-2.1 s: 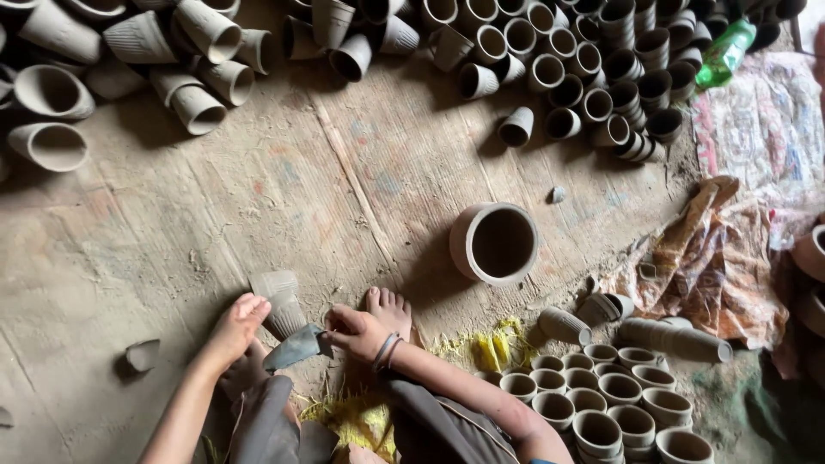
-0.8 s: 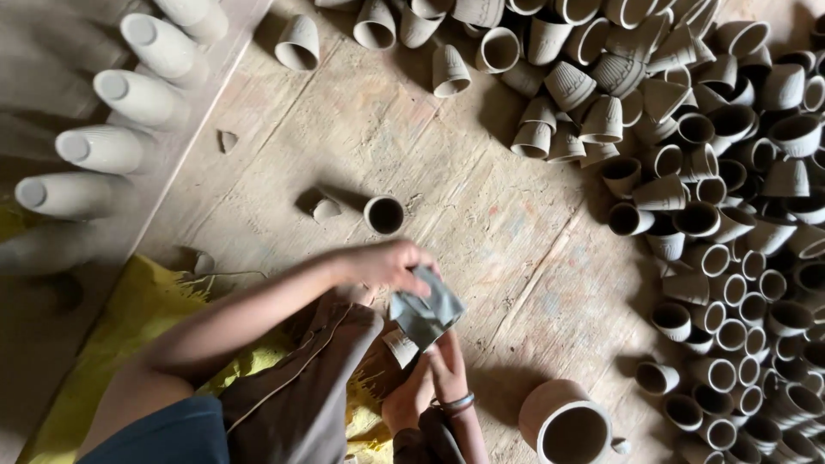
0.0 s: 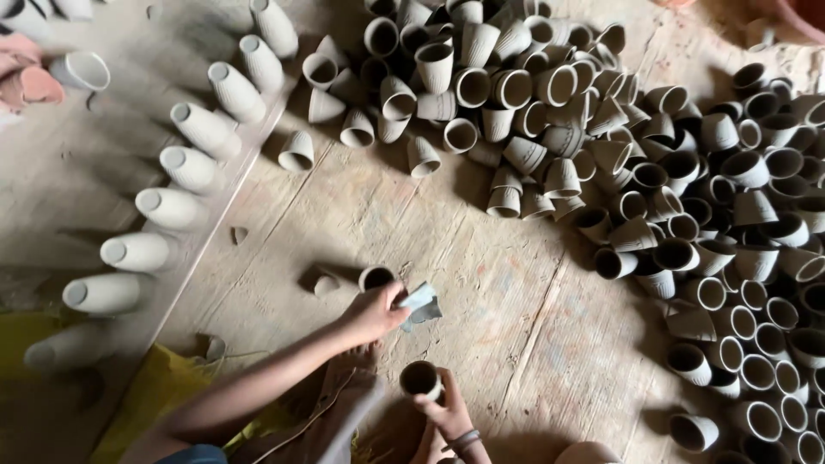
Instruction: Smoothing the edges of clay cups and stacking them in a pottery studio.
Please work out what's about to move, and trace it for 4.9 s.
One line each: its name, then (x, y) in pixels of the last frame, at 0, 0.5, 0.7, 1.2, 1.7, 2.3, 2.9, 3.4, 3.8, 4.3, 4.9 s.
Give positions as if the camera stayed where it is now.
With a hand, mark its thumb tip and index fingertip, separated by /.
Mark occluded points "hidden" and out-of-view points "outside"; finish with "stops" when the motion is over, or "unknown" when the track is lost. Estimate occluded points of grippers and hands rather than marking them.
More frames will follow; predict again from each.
grey-blue sandpaper piece: (419, 305) (434, 352) (435, 374) (457, 382) (444, 383) (450, 396) (451, 398) (452, 367) (444, 319) (231, 395) (446, 412)
ribbed grey clay cup: (420, 382) (452, 374) (451, 388) (453, 412) (443, 404) (448, 409) (455, 392) (461, 374) (452, 353) (161, 422) (379, 393)
left hand: (409, 310)/(404, 303) (436, 342)/(440, 339) (436, 363)/(449, 354) (458, 370)/(454, 346) (453, 385)/(456, 354) (449, 409)/(465, 391) (440, 413)/(461, 397) (461, 339)/(472, 350) (451, 341)/(476, 327) (411, 312)/(454, 314) (445, 426)/(471, 410)
right hand: (414, 397)/(428, 369) (464, 380)/(465, 360) (466, 390)/(463, 370) (476, 402)/(463, 383) (461, 392)/(450, 377) (471, 395)/(454, 390) (458, 377)/(449, 375) (475, 359)/(475, 355) (481, 376)/(457, 388) (483, 379)/(456, 385) (487, 416)/(489, 389)

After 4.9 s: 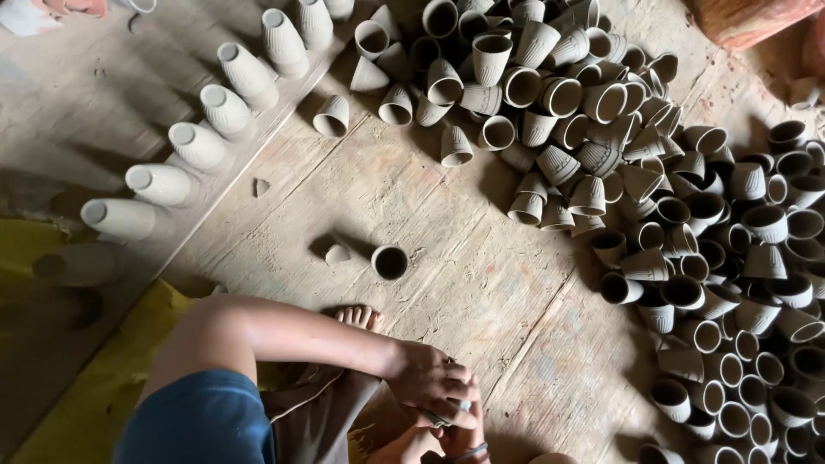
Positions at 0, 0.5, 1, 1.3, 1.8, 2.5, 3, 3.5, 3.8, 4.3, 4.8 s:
grey-blue sandpaper piece: (451, 410) (448, 376) (462, 391) (444, 376) (465, 396) (460, 391) (443, 391) (463, 392) (449, 383) (470, 382) (408, 314)
ribbed grey clay cup: (404, 378) (457, 383) (455, 383) (454, 383) hidden hidden (455, 397) (460, 402) (459, 391) (467, 391) (483, 386)
left hand: (448, 424)/(476, 413) (462, 341)/(466, 356) (461, 415)/(475, 401) (476, 370)/(477, 362) (463, 412)/(481, 400) (452, 415)/(475, 413) (469, 366)/(464, 364) (462, 394)/(468, 380) (468, 364)/(477, 364) (471, 397)/(476, 390) (406, 325)/(409, 304)
right hand: (478, 421)/(484, 396) (478, 371)/(474, 364) (460, 397)/(457, 391) (470, 369)/(470, 365) (485, 380)/(470, 371) (464, 390)/(451, 378) (470, 387)/(472, 377) (477, 388)/(466, 377) (483, 381)/(479, 369) (492, 386)/(471, 371) (477, 384)/(501, 388)

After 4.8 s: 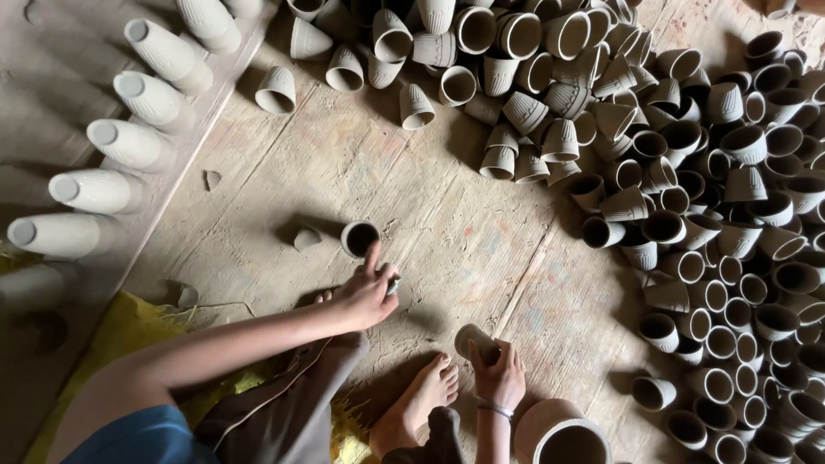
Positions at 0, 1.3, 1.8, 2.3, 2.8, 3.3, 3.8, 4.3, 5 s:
grey-blue sandpaper piece: (392, 284) (422, 343) (437, 363) (446, 332) (449, 335) (442, 336) (445, 369) (448, 338) (452, 359)
ribbed grey clay cup: (360, 240) (428, 352) (439, 369) (452, 342) (452, 342) (450, 344) (452, 347) stops
left hand: (390, 295)/(391, 273) (440, 326)/(441, 330) (439, 372)/(457, 336) (454, 327)/(460, 314) (455, 323)/(457, 310) (446, 328)/(456, 318) (457, 369)/(475, 346) (454, 320)/(463, 321) (439, 396)/(464, 370)
right hand: (471, 343)/(495, 343) (450, 342)/(435, 333) (460, 341)/(430, 332) (475, 332)/(455, 335) (469, 338)/(450, 324) (473, 332)/(452, 327) (474, 343)/(451, 328) (477, 339)/(465, 330) (470, 348)/(452, 338)

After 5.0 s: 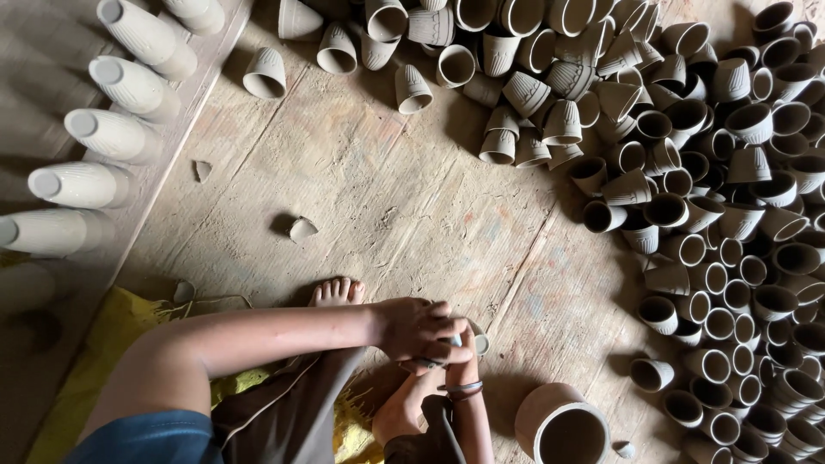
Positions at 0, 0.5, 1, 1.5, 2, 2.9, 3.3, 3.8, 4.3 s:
grey-blue sandpaper piece: (451, 342) (439, 329) (447, 340) (435, 323) (446, 350) (445, 359) (435, 327) (450, 350) (436, 329)
ribbed grey clay cup: (450, 334) (448, 337) (446, 335) (444, 333) (448, 353) (445, 341) stops
left hand: (439, 378)/(464, 352) (445, 294)/(449, 315) (451, 344)/(469, 328) (443, 297)/(450, 322) (442, 363)/(465, 343) (455, 368)/(473, 344) (438, 293)/(445, 318) (454, 362)/(467, 343) (440, 290)/(449, 311)

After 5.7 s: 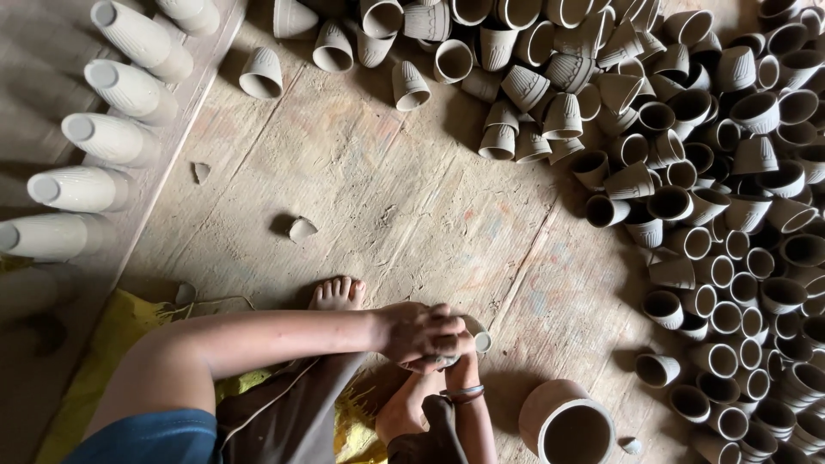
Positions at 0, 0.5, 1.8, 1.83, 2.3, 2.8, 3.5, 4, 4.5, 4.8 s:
grey-blue sandpaper piece: (447, 358) (448, 331) (406, 329) (406, 329) (403, 327) (398, 327) (381, 265) (411, 130) (403, 244) (411, 286)
ribbed grey clay cup: hidden (459, 339) (500, 362) (499, 362) (492, 354) (472, 335) (466, 330) (465, 331) (471, 341) (471, 341)
ribbed grey clay cup: (410, 85) (410, 85) (410, 85) (410, 85) (410, 85) (410, 85) (410, 85) (410, 85) (424, 244) (454, 342)
left hand: (448, 361)/(461, 342) (445, 301)/(456, 312) (415, 314)/(410, 319) (411, 315)/(405, 317) (358, 302)/(352, 284) (409, 312)/(403, 320) (395, 251)/(381, 249) (405, 138)/(408, 101) (417, 232)/(409, 254) (420, 271)/(438, 284)
right hand: (468, 329)/(448, 318) (470, 340)/(463, 318) (489, 362)/(519, 362) (489, 361)/(519, 361) (482, 353)/(513, 353) (458, 340)/(492, 336) (456, 335)/(487, 325) (463, 337)/(485, 324) (459, 330)/(445, 305) (469, 327)/(442, 323)

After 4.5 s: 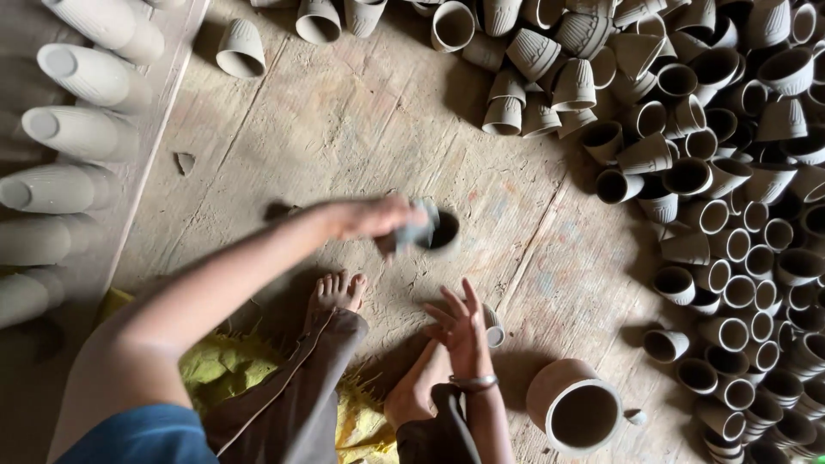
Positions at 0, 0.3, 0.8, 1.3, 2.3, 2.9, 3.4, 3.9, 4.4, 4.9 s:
grey-blue sandpaper piece: (412, 226) (423, 274) (437, 291) (444, 316) (424, 313) (436, 340) (422, 323) (422, 347) (428, 318) (384, 262)
ribbed grey clay cup: (434, 228) (470, 327) (482, 346) (447, 322) (434, 325) (438, 331) (434, 340) (426, 336) (436, 318) (406, 286)
left hand: (427, 213)/(420, 235) (432, 259)/(453, 269) (447, 283)/(456, 240) (455, 301)/(472, 269) (440, 274)/(443, 282) (431, 350)/(450, 322) (429, 296)/(434, 317) (421, 363)/(440, 323) (428, 306)/(440, 297) (398, 252)/(416, 266)
right hand: (477, 313)/(461, 285) (487, 307)/(459, 305) (488, 302)/(453, 323) (473, 301)/(446, 294) (451, 306)/(451, 296) (462, 309)/(442, 301) (449, 329)/(450, 319) (444, 310)/(421, 313) (460, 304)/(443, 302) (445, 316)/(451, 291)

